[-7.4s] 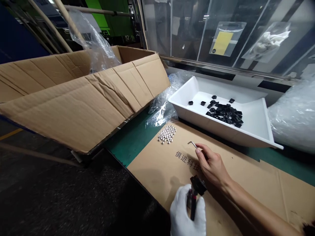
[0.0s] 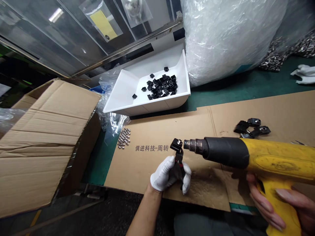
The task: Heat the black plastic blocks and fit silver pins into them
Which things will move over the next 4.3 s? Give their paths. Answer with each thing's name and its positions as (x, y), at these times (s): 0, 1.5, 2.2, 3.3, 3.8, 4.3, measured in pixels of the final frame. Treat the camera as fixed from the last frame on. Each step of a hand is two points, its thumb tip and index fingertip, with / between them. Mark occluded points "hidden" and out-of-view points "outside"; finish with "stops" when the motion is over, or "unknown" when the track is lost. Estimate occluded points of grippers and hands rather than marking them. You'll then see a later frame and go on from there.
red and black handled pliers: (180, 163) (180, 162) (181, 163) (172, 160) (171, 158) (171, 157)
black plastic block: (176, 145) (177, 144) (177, 144) (180, 150) stops
left hand: (172, 158)/(190, 174) (172, 157)/(190, 173) (172, 157)/(190, 173) (179, 158)/(182, 156) (178, 157)/(179, 161) (177, 157)/(179, 149)
right hand: (275, 186)/(251, 180) (276, 187)/(251, 181) (277, 188)/(251, 182) (282, 188)/(253, 183) (280, 188)/(253, 183) unknown

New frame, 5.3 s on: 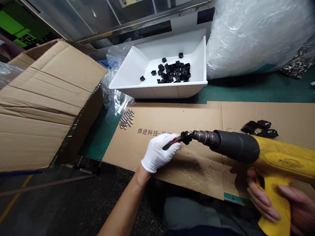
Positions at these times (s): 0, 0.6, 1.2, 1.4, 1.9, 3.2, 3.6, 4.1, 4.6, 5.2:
black plastic block: (187, 137) (186, 138) (187, 138) (187, 138) (189, 137) (190, 137) (188, 138) (182, 144) (183, 141) (185, 141)
left hand: (179, 144)/(180, 137) (179, 144)/(179, 138) (179, 145)/(179, 138) (179, 145)/(180, 138) (181, 144)/(183, 137) (182, 144)/(184, 137) (182, 142)/(180, 138) (173, 139)/(169, 138) stops

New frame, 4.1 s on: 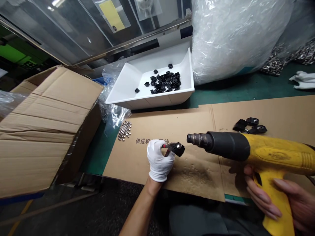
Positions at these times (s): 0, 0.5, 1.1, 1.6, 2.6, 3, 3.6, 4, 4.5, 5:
black plastic block: (179, 149) (179, 146) (181, 147) (182, 146) (184, 145) (183, 145) (178, 141) (175, 148) (177, 146) (180, 146)
left hand: (170, 146)/(166, 145) (170, 143)/(164, 144) (169, 144)/(165, 144) (169, 144)/(165, 143) (169, 145)/(166, 143) (171, 145)/(165, 143) (168, 147)/(163, 143) (168, 153)/(170, 155) (168, 151)/(169, 158) (169, 152)/(171, 155)
right hand: (271, 178)/(249, 174) (273, 183)/(248, 177) (273, 181)/(248, 178) (276, 181)/(250, 177) (277, 180)/(251, 176) (279, 182)/(252, 177) (274, 179)/(251, 175) (274, 180)/(252, 176) (276, 186)/(250, 179) (277, 186)/(249, 179)

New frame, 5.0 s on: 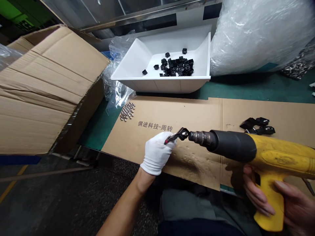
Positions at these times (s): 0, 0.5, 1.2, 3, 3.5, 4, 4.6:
red and black handled pliers: (172, 138) (172, 138) (176, 137) hidden (160, 120) (169, 140) (180, 181)
metal hex key: (308, 186) (308, 186) (308, 186) (308, 186) (308, 186) (246, 165) (202, 150)
yellow heat gun: (267, 153) (266, 153) (270, 153) outside outside outside hidden
black plastic block: (183, 134) (184, 133) (187, 130) hidden (165, 112) (172, 127) (178, 160)
right hand: (275, 182)/(247, 173) (276, 181)/(249, 173) (276, 181)/(250, 172) outside outside unknown

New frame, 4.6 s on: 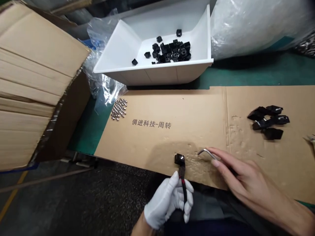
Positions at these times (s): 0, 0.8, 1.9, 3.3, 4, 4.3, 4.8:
metal hex key: (210, 154) (177, 153) (203, 157) (208, 169) (215, 169) (213, 166) (199, 163)
black plastic block: (180, 159) (182, 161) (190, 159) (192, 162) (192, 161) (192, 164) (192, 166)
left hand: (177, 171)/(192, 192) (179, 172)/(192, 192) (191, 196)/(199, 190) (179, 195)/(175, 172) (188, 191)/(184, 171) (189, 194)/(190, 182) (189, 186)/(194, 190)
right hand: (217, 166)/(207, 151) (198, 166)/(188, 150) (205, 157)/(196, 154) (207, 164)/(197, 159) (209, 166)/(198, 157) (210, 170)/(199, 156) (205, 170)/(196, 158)

